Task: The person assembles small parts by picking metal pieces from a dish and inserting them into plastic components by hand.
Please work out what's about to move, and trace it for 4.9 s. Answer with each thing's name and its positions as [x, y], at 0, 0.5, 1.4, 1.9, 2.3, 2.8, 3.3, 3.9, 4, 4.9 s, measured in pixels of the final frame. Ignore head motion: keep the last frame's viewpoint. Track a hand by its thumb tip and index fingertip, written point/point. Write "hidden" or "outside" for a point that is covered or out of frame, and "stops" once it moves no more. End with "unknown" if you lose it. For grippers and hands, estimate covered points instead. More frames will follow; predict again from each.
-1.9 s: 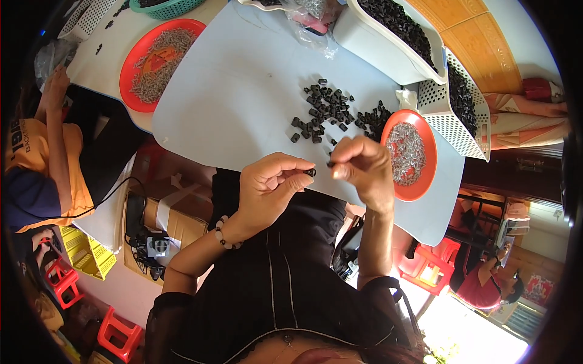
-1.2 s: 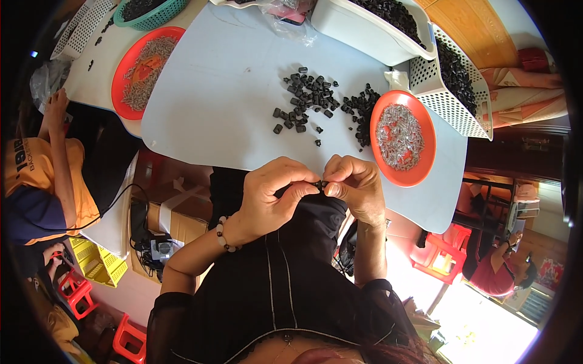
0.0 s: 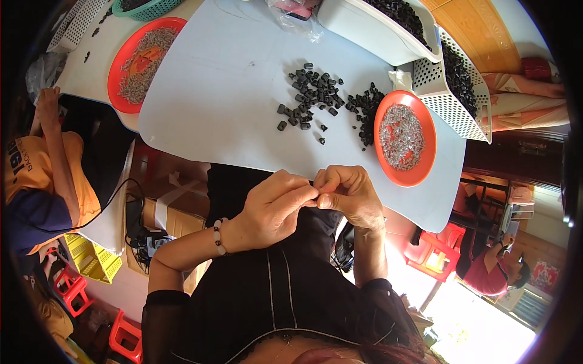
black plastic shell: [316, 195] [316, 179] [323, 186] [323, 196] [317, 198] [317, 185] [309, 162] [310, 159] [310, 160] [327, 166]
small black plastic plunger: [321, 195] [322, 179] [333, 188] [329, 197] [322, 197] [323, 184] [328, 143] stops
left hand: [310, 193]/[313, 191] [312, 184]/[315, 174] [322, 189]/[321, 180] [318, 193]/[321, 190] [304, 195]/[317, 189] [310, 183]/[317, 177] [310, 168]/[309, 158] [312, 165]/[309, 156] [312, 166]/[309, 156] [326, 174]/[326, 164]
right hand: [317, 201]/[322, 196] [320, 186]/[328, 176] [335, 190]/[335, 185] [327, 199]/[331, 197] [321, 200]/[325, 198] [323, 186]/[327, 185] [333, 151]/[337, 141] [356, 111]/[355, 106] [356, 111]/[356, 106] [355, 165]/[342, 158]

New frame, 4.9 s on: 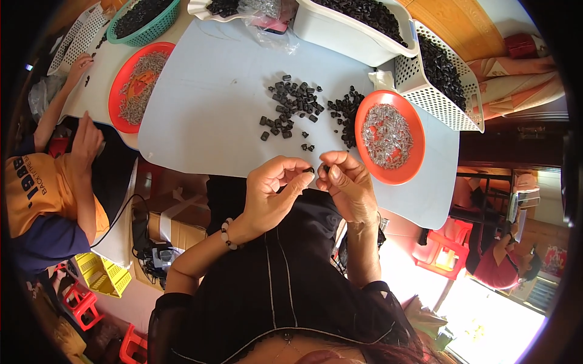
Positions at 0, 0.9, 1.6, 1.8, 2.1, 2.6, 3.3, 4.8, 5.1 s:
black plastic shell: [309, 170] [315, 198] [317, 192] [318, 196] [317, 202] [316, 191] [315, 195] [447, 68] hidden
small black plastic plunger: [326, 169] [323, 197] [324, 192] [323, 197] [321, 202] [321, 190] [320, 195] [447, 68] hidden
left hand: [309, 177]/[308, 168] [311, 202]/[310, 191] [313, 195]/[312, 187] [316, 195]/[315, 189] [309, 200]/[316, 194] [317, 193]/[317, 186] [314, 195]/[314, 187] [292, 174]/[295, 167] [286, 169]/[291, 162]
right hand: [335, 166]/[323, 161] [325, 200]/[326, 191] [324, 196]/[327, 191] [322, 199]/[327, 196] [319, 205]/[324, 201] [334, 191]/[318, 183] [330, 190]/[303, 188] [445, 74]/[450, 69] [363, 68]/[360, 63]

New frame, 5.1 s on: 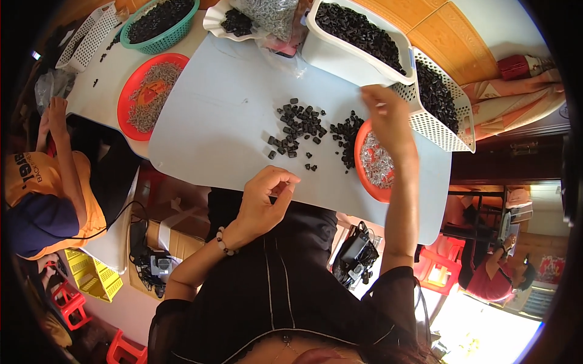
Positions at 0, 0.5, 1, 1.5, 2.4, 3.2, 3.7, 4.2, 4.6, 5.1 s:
black plastic shell: hidden [313, 114] [309, 146] [304, 184] [313, 188] [325, 187] [333, 189] hidden hidden hidden
left hand: [291, 186]/[296, 180] [294, 188]/[297, 181] [299, 179]/[299, 176] [300, 182]/[305, 181] [311, 187]/[315, 185] [323, 186]/[326, 184] [334, 185]/[336, 182] [382, 166]/[381, 158] [376, 167]/[378, 162] [380, 167]/[379, 170]
right hand: [365, 95]/[362, 90] [319, 117]/[320, 112] [309, 186]/[308, 179] [370, 164]/[371, 151] [371, 159]/[371, 156] [373, 157]/[374, 156] [367, 159]/[368, 155] [391, 157]/[382, 159] [388, 158]/[382, 162] [389, 162]/[386, 163]

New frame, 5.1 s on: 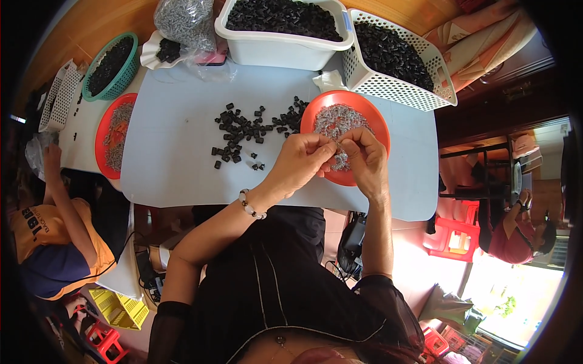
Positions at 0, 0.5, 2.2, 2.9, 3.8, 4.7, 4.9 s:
black plastic shell: hidden hidden [256, 180] [258, 187] [261, 203] [263, 214] [263, 218]
small black plastic plunger: hidden hidden hidden [268, 182] [271, 203] [271, 213] [271, 217]
left hand: [334, 149]/[336, 152] [332, 151]/[334, 151] [253, 183]/[258, 176] [256, 191]/[259, 184] [257, 205]/[257, 197] [261, 212]/[257, 208] [261, 215]/[257, 212]
right hand: [345, 140]/[343, 141] [342, 146]/[340, 141] [287, 119]/[284, 112] [270, 184]/[267, 174] [272, 205]/[274, 197] [272, 215]/[272, 210] [271, 219]/[271, 214]

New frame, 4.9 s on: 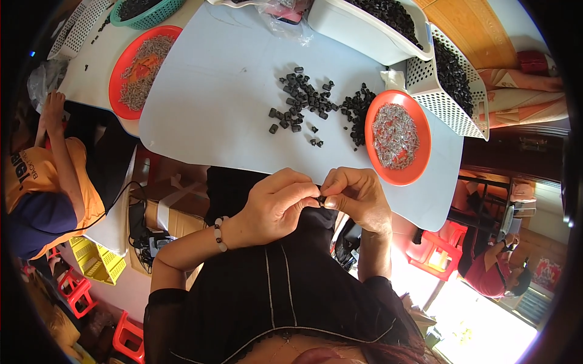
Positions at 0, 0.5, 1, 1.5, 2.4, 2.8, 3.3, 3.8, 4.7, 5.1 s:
black plastic shell: [320, 199] [313, 181] [314, 177] [314, 179] [315, 183] [317, 188] [321, 183] [325, 177] [314, 181] [313, 178]
small black plastic plunger: [323, 199] [318, 182] [326, 176] [324, 179] [321, 184] [321, 189] [325, 183] [329, 177] [319, 180] [318, 176]
left hand: [315, 195]/[316, 193] [310, 184]/[310, 176] [311, 182]/[311, 172] [312, 183]/[310, 172] [311, 186]/[310, 178] [307, 185]/[313, 181] [318, 178]/[321, 175] [319, 176]/[322, 169] [312, 191]/[314, 179] [312, 188]/[311, 175]
right hand: [324, 201]/[325, 197] [318, 186]/[323, 179] [326, 180]/[331, 172] [331, 179]/[326, 174] [321, 185]/[323, 184] [322, 191]/[323, 187] [325, 181]/[327, 179] [349, 174]/[319, 168] [331, 175]/[301, 179] [321, 180]/[313, 175]

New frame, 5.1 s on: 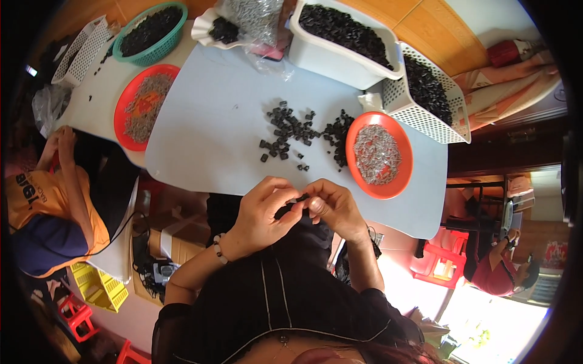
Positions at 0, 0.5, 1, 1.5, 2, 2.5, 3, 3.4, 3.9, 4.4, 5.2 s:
black plastic shell: hidden hidden hidden hidden hidden [294, 114] [292, 140] [291, 163] [289, 193] [296, 195] hidden
left hand: [301, 207]/[299, 195] [276, 172]/[274, 171] [277, 175]/[274, 174] [288, 181]/[284, 180] [289, 179]/[286, 176] [283, 173]/[281, 167] [292, 187]/[294, 183] [294, 191]/[295, 194] [286, 184]/[293, 192] [299, 198]/[300, 194] [303, 189]/[304, 185]
right hand: [309, 199]/[303, 197] [375, 146]/[373, 145] [432, 116]/[425, 115] [327, 130]/[323, 118] [293, 103]/[286, 95] [303, 116]/[304, 111] [302, 192]/[303, 182] [331, 182]/[336, 171] [369, 166]/[369, 161] [364, 163]/[366, 161] [367, 161]/[370, 159]

